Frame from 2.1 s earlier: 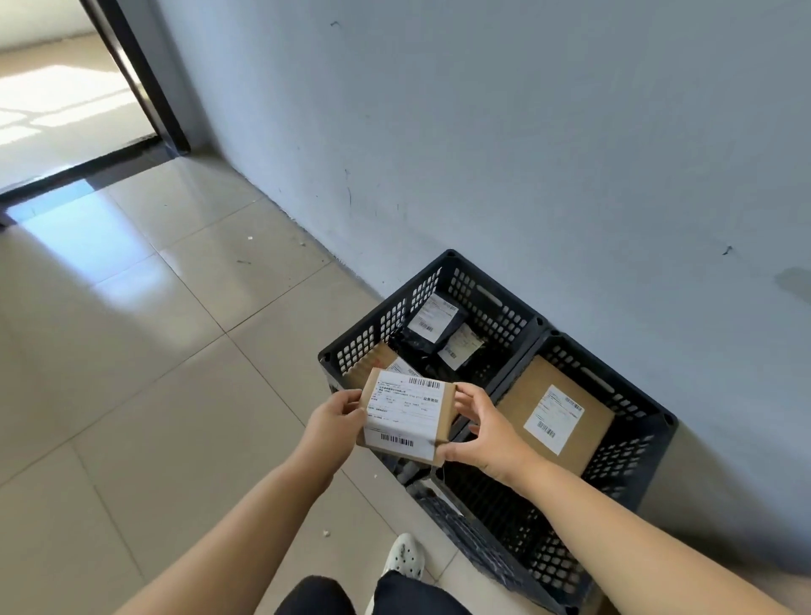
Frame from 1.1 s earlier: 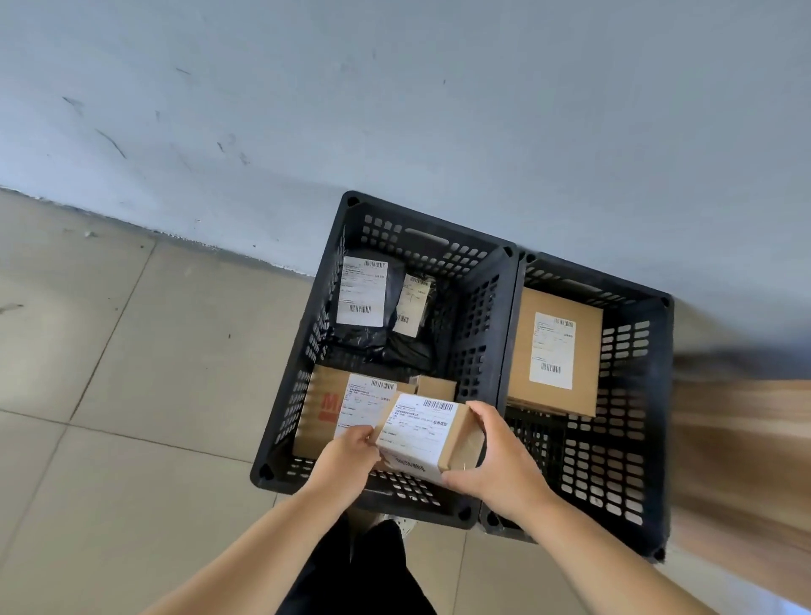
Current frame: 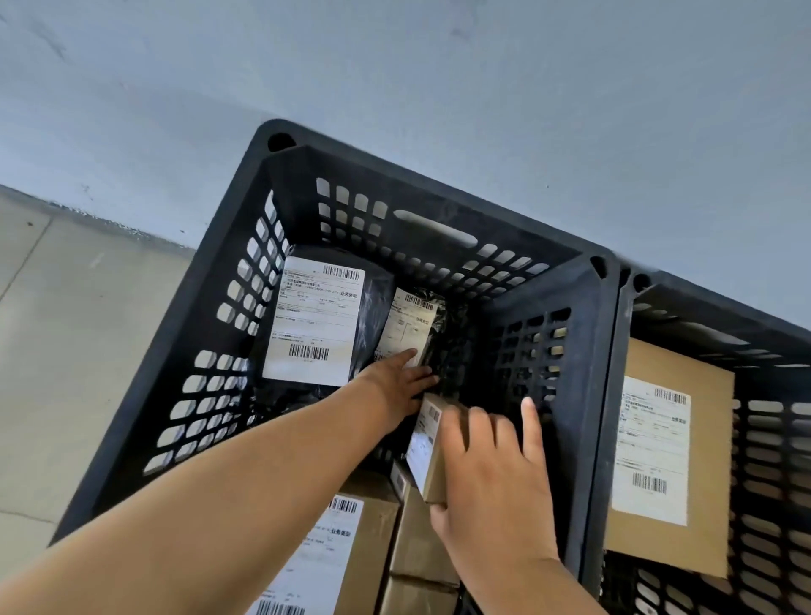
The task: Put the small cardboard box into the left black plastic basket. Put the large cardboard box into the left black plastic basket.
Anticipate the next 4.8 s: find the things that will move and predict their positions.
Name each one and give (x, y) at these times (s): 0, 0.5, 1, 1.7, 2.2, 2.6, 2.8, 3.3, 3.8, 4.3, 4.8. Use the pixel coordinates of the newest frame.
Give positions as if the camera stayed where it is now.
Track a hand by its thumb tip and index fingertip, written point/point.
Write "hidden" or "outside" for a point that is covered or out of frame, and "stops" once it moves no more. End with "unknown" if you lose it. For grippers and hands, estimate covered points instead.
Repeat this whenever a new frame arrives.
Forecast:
small cardboard box with white label: (437, 450) (421, 439) (419, 439) (451, 452) (451, 452) (451, 452) (451, 452) hidden hidden hidden hidden
left hand: (385, 413)/(427, 392) (379, 416)/(414, 392) (384, 428)/(415, 391) (307, 500)/(359, 430) outside unknown
right hand: (439, 532)/(458, 429) (426, 444)/(435, 373) (428, 453)/(434, 366) (492, 539)/(480, 426) unknown

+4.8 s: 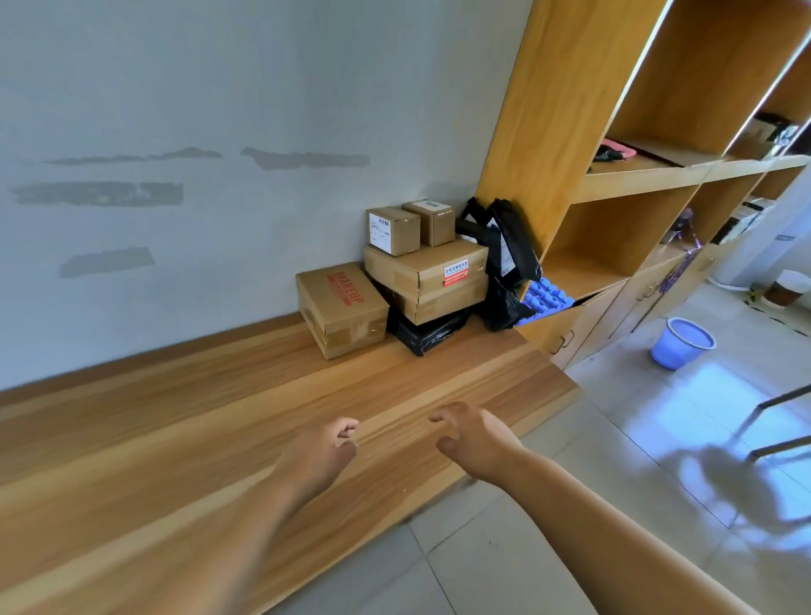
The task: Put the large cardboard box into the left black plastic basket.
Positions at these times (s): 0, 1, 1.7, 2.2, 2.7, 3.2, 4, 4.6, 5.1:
large cardboard box with red MAKEUP print: (342, 308) (342, 308) (321, 333) (306, 309) (287, 188) (299, 100) (308, 64) (316, 115) (312, 115)
left hand: (356, 438)/(361, 419) (335, 320)/(329, 311) (314, 328)/(300, 330) (305, 315)/(288, 304) (289, 206)/(281, 173) (290, 132)/(290, 84) (279, 52)/(284, 65) (280, 86)/(292, 81) (295, 41)/(283, 67)
right hand: (439, 434)/(427, 410) (381, 324)/(376, 305) (356, 307)/(359, 303) (353, 294)/(348, 284) (362, 198)/(347, 177) (378, 132)/(367, 96) (395, 66)/(366, 71) (401, 59)/(373, 94) (398, 70)/(364, 99)

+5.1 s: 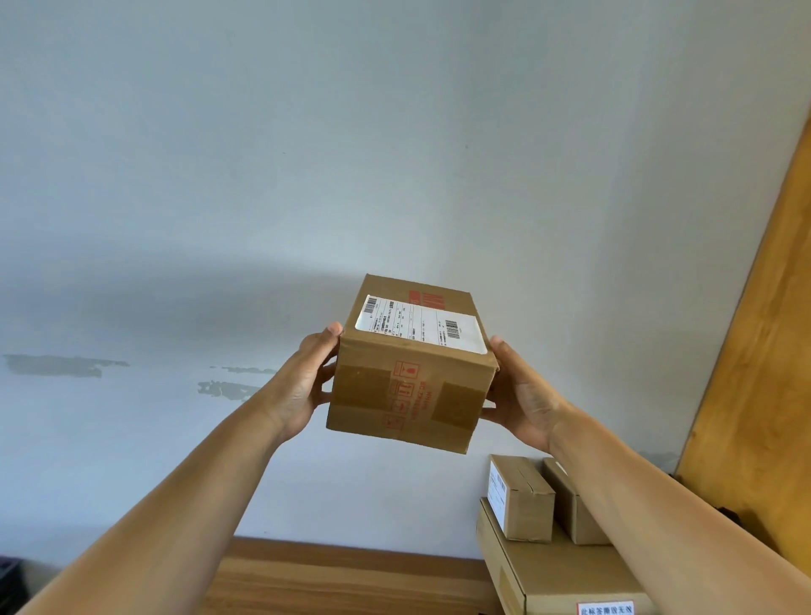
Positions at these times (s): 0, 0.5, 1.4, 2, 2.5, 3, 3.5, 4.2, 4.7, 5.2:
large cardboard box with red MAKEUP print: (413, 363) (426, 349) (413, 352) (424, 345) (376, 396) (138, 470) outside outside outside outside
left hand: (347, 324)/(361, 333) (381, 379)/(376, 327) (351, 347)/(343, 344) (355, 373)/(353, 324) (299, 452)/(296, 388) outside unknown
right hand: (477, 349)/(455, 362) (471, 354)/(501, 326) (474, 372)/(494, 356) (466, 405)/(483, 368) (429, 449)/(444, 397) (194, 544)/(233, 458) outside outside outside outside

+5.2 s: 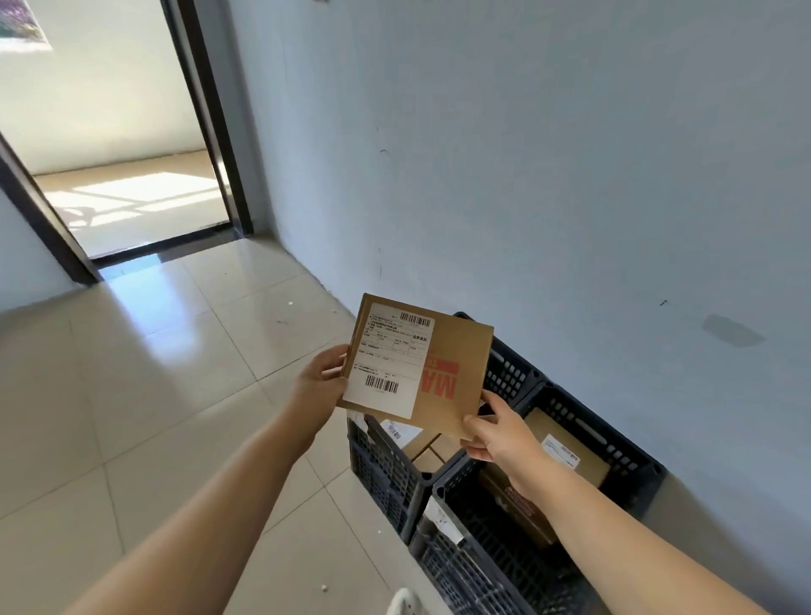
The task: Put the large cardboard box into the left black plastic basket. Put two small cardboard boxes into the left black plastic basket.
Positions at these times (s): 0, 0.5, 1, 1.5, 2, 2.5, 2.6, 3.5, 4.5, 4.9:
large cardboard box with red MAKEUP print: (416, 365) (434, 333) (423, 363) (412, 374) (409, 377) (405, 379) (405, 379) (406, 364) (406, 364) hidden
left hand: (341, 385)/(359, 348) (390, 333)/(396, 316) (378, 353)/(394, 345) (378, 370)/(397, 360) (374, 374)/(396, 362) (370, 378)/(395, 361) (370, 378)/(396, 361) (379, 359)/(398, 361) (591, 476)/(634, 471) outside
right hand: (465, 417)/(471, 386) (459, 379)/(462, 368) (434, 403)/(448, 407) (417, 424)/(428, 425) (414, 424)/(424, 424) (411, 426)/(417, 427) (411, 426)/(416, 426) (425, 412)/(431, 415) (637, 581)/(691, 587) outside

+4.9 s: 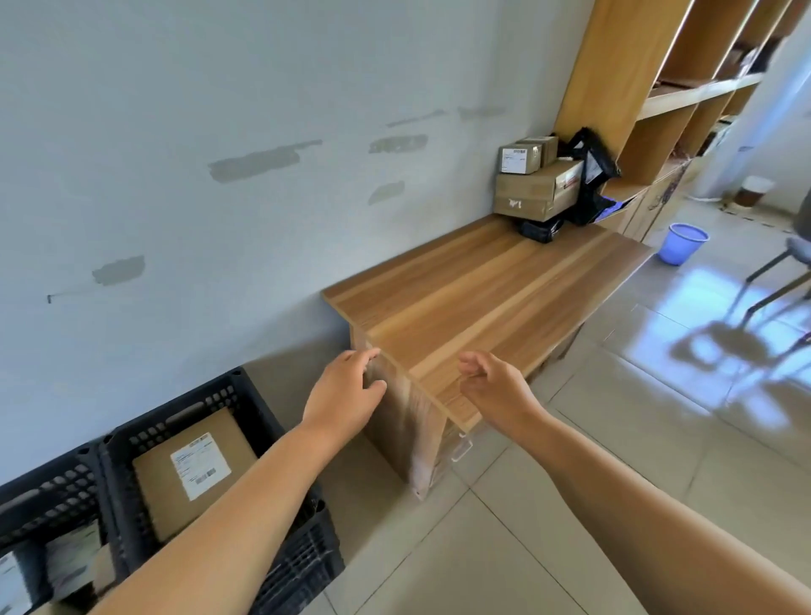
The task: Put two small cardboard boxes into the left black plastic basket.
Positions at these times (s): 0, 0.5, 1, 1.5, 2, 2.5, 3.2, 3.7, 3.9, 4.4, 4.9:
small cardboard box with wraparound label: (520, 157) (520, 157) (520, 157) (520, 157) (520, 157) (520, 157) (519, 159) (534, 128) (543, 106) (555, 85) (564, 80)
left hand: (382, 374)/(378, 341) (503, 279)/(494, 257) (551, 226)/(545, 213) (606, 205)/(598, 194) (596, 186)/(587, 177) (559, 157)/(547, 149) (540, 153)/(525, 150) (561, 118)/(554, 114) (570, 98)/(564, 101) (583, 93)/(578, 72) (589, 71)/(586, 75)
right hand: (466, 382)/(456, 353) (565, 291)/(557, 274) (617, 242)/(609, 231) (659, 214)/(648, 207) (637, 189)/(628, 185) (586, 153)/(576, 149) (550, 150)/(538, 135) (566, 127)/(563, 118) (578, 105)/(579, 98) (595, 71)/(586, 62) (598, 82)/(600, 67)

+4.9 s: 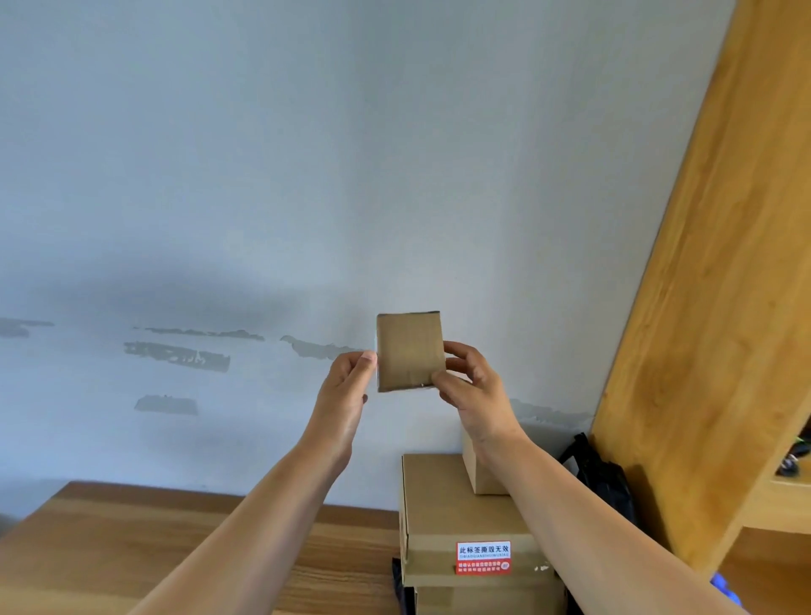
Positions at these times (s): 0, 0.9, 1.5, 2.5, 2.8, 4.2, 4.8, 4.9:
small cardboard box with wraparound label: (411, 350) (411, 356) (416, 368) (416, 392) (364, 429) outside outside outside
left hand: (367, 351)/(378, 356) (380, 363)/(388, 342) (389, 407)/(394, 355) (383, 426)/(380, 384) (329, 461)/(322, 428) outside outside outside
right hand: (434, 380)/(434, 350) (431, 374)/(444, 369) (466, 357)/(465, 340) (453, 409)/(464, 395) (392, 447)/(404, 408) outside outside outside

